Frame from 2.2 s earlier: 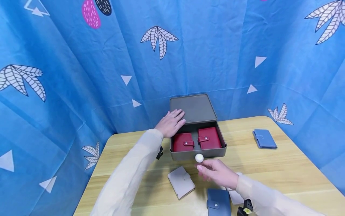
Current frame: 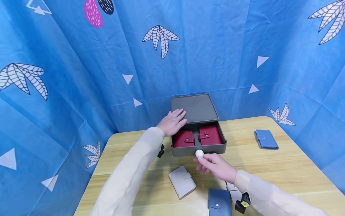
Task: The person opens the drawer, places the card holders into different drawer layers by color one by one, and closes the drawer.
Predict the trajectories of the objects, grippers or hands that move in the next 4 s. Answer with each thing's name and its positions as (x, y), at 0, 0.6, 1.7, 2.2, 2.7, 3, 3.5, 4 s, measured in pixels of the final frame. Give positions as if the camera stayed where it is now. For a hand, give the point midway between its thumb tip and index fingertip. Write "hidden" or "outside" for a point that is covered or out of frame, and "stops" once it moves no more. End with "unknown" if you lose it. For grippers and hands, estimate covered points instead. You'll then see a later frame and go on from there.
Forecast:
dark gray drawer with white knob: (198, 140) (197, 137) (197, 130) (197, 127) stops
right hand: (194, 161) (193, 153) (192, 141) (190, 137) stops

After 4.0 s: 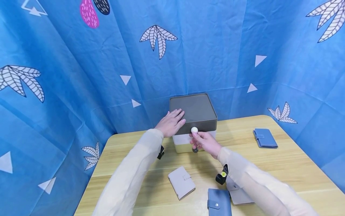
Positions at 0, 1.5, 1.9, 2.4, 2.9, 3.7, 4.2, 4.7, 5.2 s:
white drawer with yellow knob: (189, 139) (194, 138) (194, 138) (194, 139) (195, 140) (196, 146) (196, 149) (197, 151) (197, 153)
right hand: (189, 135) (190, 143) (190, 143) (190, 145) (191, 148) (193, 161) (195, 167) (197, 173) (197, 178)

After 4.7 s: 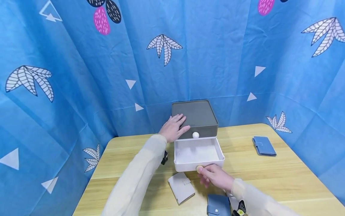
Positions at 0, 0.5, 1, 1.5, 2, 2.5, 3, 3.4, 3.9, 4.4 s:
right hand: (198, 176) (198, 180) (199, 183) (198, 183) (202, 184) (207, 163) (211, 136) (211, 121) (203, 116) (194, 117)

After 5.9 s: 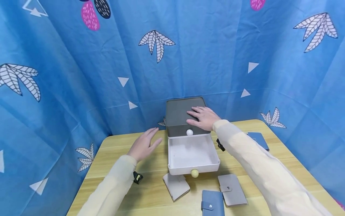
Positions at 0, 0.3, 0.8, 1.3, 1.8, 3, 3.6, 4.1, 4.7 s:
light gray card holder: (176, 186) (176, 186) (176, 186) (178, 186) (178, 187) (155, 175) stops
left hand: (158, 134) (157, 153) (165, 175) (174, 184) (177, 186) (149, 170) (146, 170) (149, 174) (151, 175)

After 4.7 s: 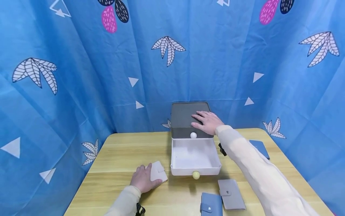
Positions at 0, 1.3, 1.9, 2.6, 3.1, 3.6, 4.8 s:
light gray card holder: (158, 172) (160, 174) (162, 176) (160, 173) (158, 166) (158, 160) (181, 153)
left hand: (154, 173) (157, 171) (157, 174) (154, 171) (151, 164) (150, 159) (174, 150)

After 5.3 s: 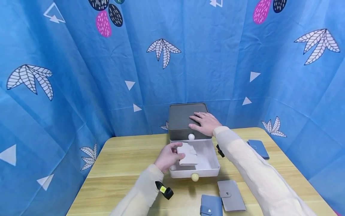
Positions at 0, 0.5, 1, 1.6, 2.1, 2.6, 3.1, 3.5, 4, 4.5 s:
light gray card holder: (187, 154) (194, 155) (201, 155) (203, 154) stops
left hand: (182, 150) (190, 151) (196, 150) (197, 151) (198, 151) (198, 153) (198, 153) (196, 152) (189, 150) (181, 130)

